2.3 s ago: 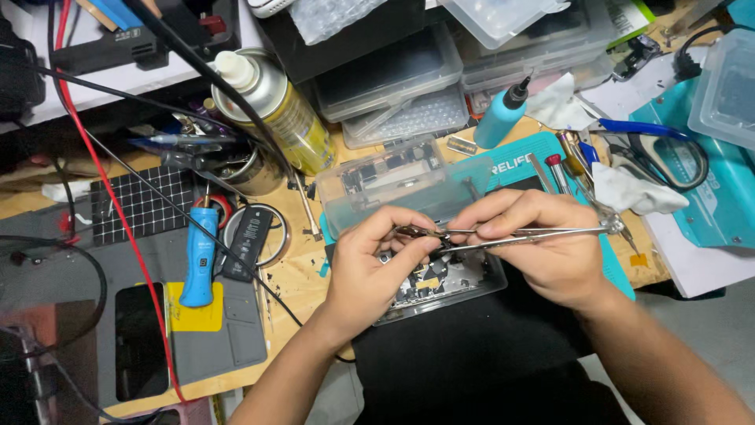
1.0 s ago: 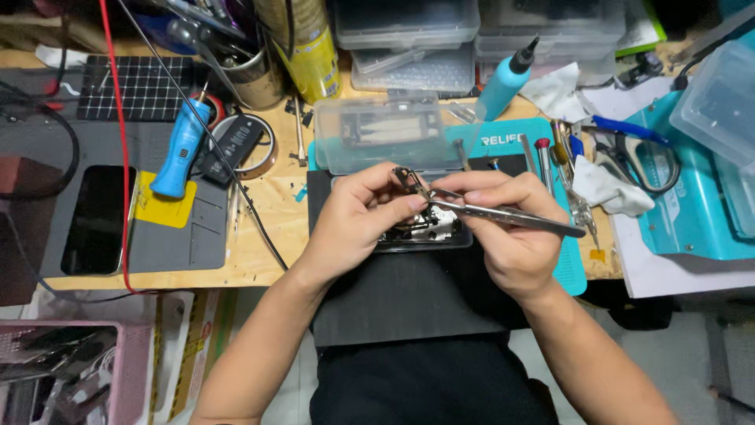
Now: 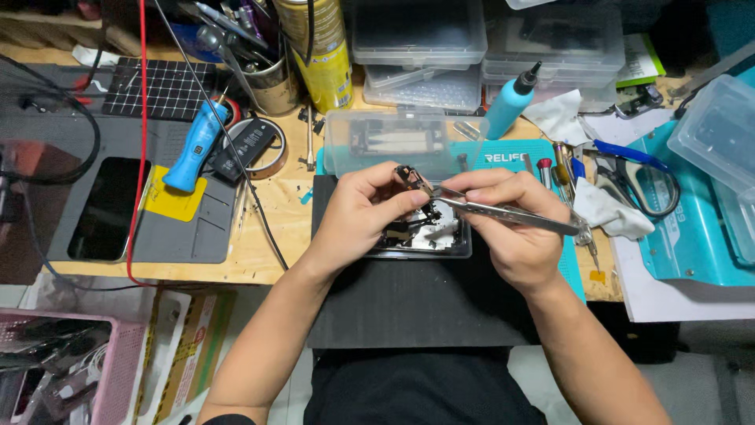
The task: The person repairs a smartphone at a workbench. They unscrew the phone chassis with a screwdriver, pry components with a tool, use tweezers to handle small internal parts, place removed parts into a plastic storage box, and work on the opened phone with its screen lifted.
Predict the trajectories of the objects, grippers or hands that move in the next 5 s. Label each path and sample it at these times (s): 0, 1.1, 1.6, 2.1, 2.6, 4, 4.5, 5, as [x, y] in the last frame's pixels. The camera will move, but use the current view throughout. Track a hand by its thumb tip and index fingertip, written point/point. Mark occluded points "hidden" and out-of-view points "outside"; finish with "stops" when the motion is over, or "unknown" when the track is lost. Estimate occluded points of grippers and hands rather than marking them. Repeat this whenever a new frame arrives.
curved metal tweezers: [507, 214] [555, 227] [532, 255] [609, 216] [546, 181] [524, 168] stops
small black flex cable part: [414, 181] [417, 207] [420, 216] [414, 198] [415, 180] hidden hidden hidden
clear plastic box of small phone parts: [419, 233] [419, 233] [419, 233] [419, 233] [419, 233] [405, 220] stops
left hand: [422, 198]/[425, 194] [414, 208]/[420, 201] [419, 225]/[434, 212] [417, 206]/[424, 197] [419, 198]/[421, 167] [399, 258]/[378, 231] [395, 265]/[375, 234] [380, 261]/[374, 222]
right hand: [463, 207]/[479, 204] [505, 223]/[513, 217] [476, 253]/[483, 243] [552, 203]/[565, 194] [537, 218]/[550, 217] [434, 257]/[444, 240] [433, 271]/[446, 232] [435, 262]/[427, 204]

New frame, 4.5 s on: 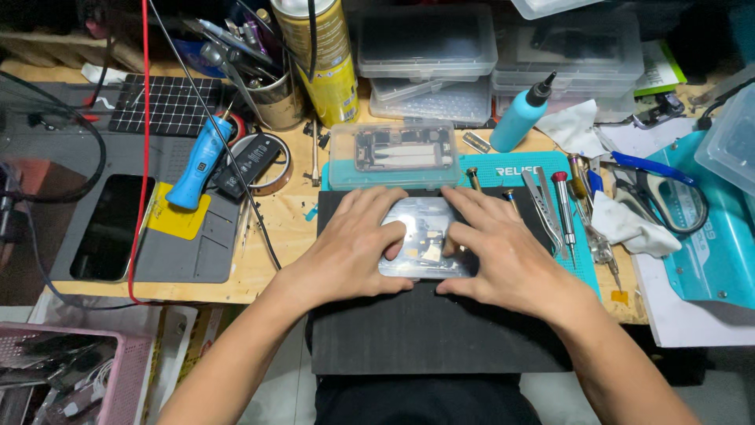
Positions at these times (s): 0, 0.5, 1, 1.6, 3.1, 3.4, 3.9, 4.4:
clear plastic box of small phone parts: [418, 236] [418, 237] [410, 152] [419, 146] [401, 141] stops
clear plastic box with dark phone screen: [425, 39] [425, 39] [425, 39] [425, 39] [398, 142] [432, 182] [453, 186] [476, 192]
clear plastic box with dark contents: hidden hidden hidden hidden [420, 37] [420, 37] [439, 46] [432, 25]
left hand: [404, 286]/[383, 253] [388, 282]/[382, 241] [387, 191]/[388, 147] [435, 163]/[418, 117] [361, 182]/[348, 149] [420, 235]/[425, 204] [423, 101]/[413, 30] [421, 44]/[405, 35]
right hand: [445, 292]/[458, 251] [447, 283]/[437, 222] [437, 207]/[440, 162] [478, 219]/[484, 198] [526, 174]/[462, 179] [497, 180]/[465, 196] [515, 202]/[485, 214] [552, 212]/[517, 219]

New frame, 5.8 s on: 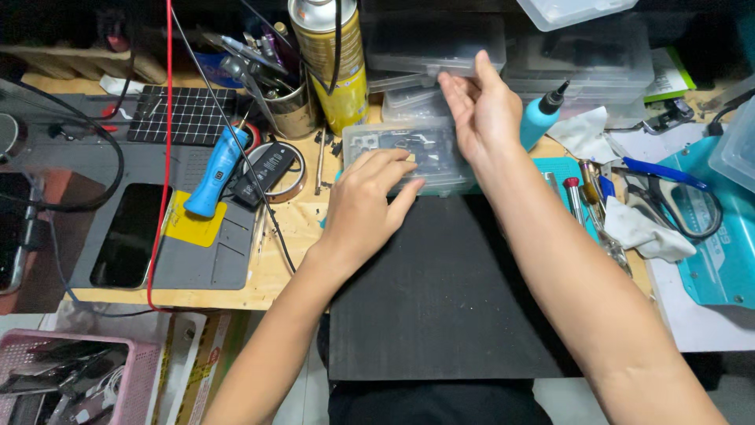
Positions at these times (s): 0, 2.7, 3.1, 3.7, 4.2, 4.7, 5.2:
white smartphone: hidden hidden hidden [496, 127] [426, 273] [441, 271] [443, 270]
left hand: [418, 184]/[410, 170] [373, 79]/[407, 46] outside [486, 181]/[486, 110] [397, 311]/[400, 227] [412, 308]/[412, 232] [414, 310]/[404, 237]

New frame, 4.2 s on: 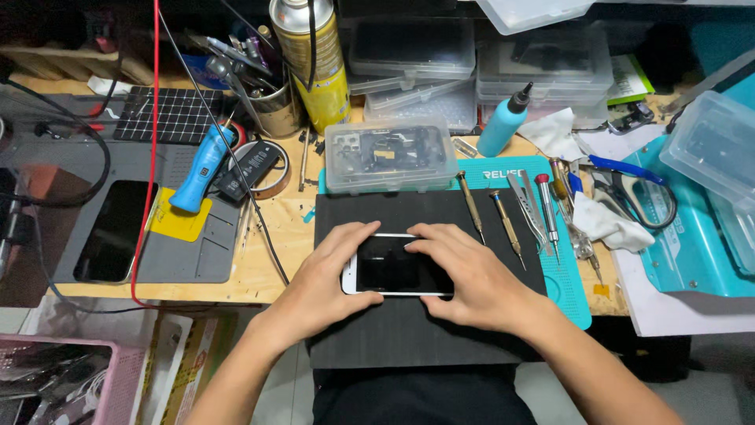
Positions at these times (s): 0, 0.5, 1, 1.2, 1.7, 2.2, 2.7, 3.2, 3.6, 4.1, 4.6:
white smartphone: [405, 264] [419, 263] [421, 262] [420, 262] [422, 261] [423, 261] [421, 266] [421, 264] [420, 266] [418, 271] [418, 273]
left hand: [377, 302]/[379, 221] [391, 299]/[390, 225] [393, 301]/[383, 230] [390, 300]/[380, 229] [382, 298]/[381, 233] [386, 293]/[388, 223] [383, 230]/[380, 209] [373, 204]/[374, 210] [376, 212]/[379, 216] stops
right hand: [429, 299]/[414, 247] [452, 298]/[438, 237] [458, 296]/[448, 234] [462, 294]/[447, 235] [462, 294]/[446, 236] [463, 293]/[449, 235] [472, 226]/[467, 206] [476, 231]/[479, 198] [478, 246]/[477, 210] [473, 258]/[487, 248] [468, 275]/[496, 251]

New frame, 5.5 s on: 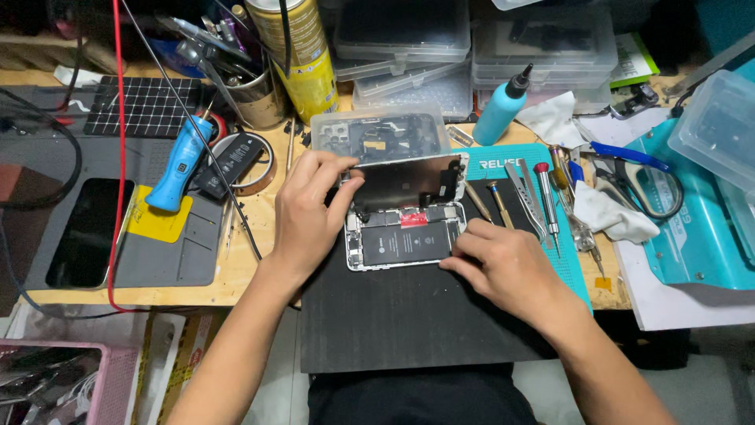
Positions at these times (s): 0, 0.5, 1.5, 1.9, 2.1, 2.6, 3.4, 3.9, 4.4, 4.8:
curved metal tweezers: [524, 197] [524, 197] [471, 185] [472, 186] [472, 188] [471, 188] [470, 191] [468, 192] [466, 194] [463, 201]
white smartphone: [406, 234] [427, 225] [417, 232] stops
left hand: [358, 180]/[351, 162] [421, 177]/[418, 152] [403, 241]/[409, 210] [405, 235]/[412, 201] stops
right hand: [445, 266]/[464, 256] [527, 213]/[541, 199] [448, 201]/[452, 197] [449, 199]/[452, 199] [449, 200]/[451, 199] [447, 201]/[450, 198] [447, 201]/[448, 200] [445, 203]/[445, 205] [444, 208]/[443, 208] [441, 217]/[440, 219]

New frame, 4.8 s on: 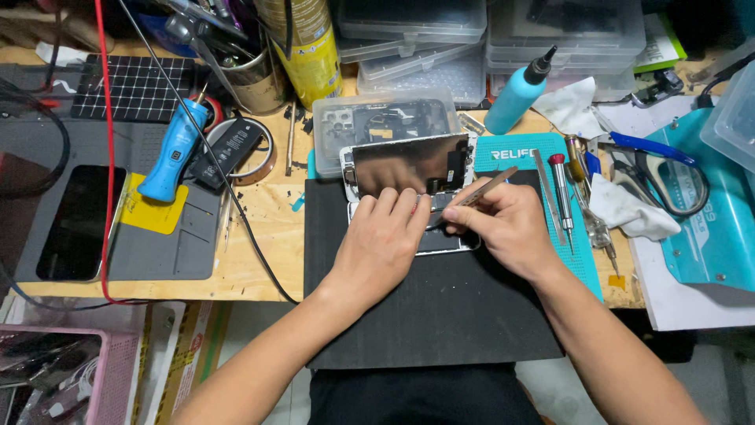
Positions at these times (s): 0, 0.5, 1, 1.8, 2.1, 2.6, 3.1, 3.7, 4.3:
curved metal tweezers: [475, 195] [487, 187] [485, 179] [487, 174] [487, 175] [447, 214] [491, 201] [483, 182] [484, 214]
left hand: [411, 229]/[421, 196] [414, 226]/[427, 199] [415, 232]/[417, 219] [400, 232]/[405, 215] [400, 232]/[401, 221] [393, 236]/[402, 218] [397, 238]/[404, 219] [402, 240]/[418, 210] [402, 245]/[407, 223]
right hand: [450, 210]/[449, 211] [461, 199]/[465, 195] [471, 182]/[467, 198] [473, 176]/[466, 194] [475, 178]/[469, 196] [451, 222]/[429, 202] [493, 188]/[464, 204] [473, 190]/[456, 196] [459, 220]/[460, 200]

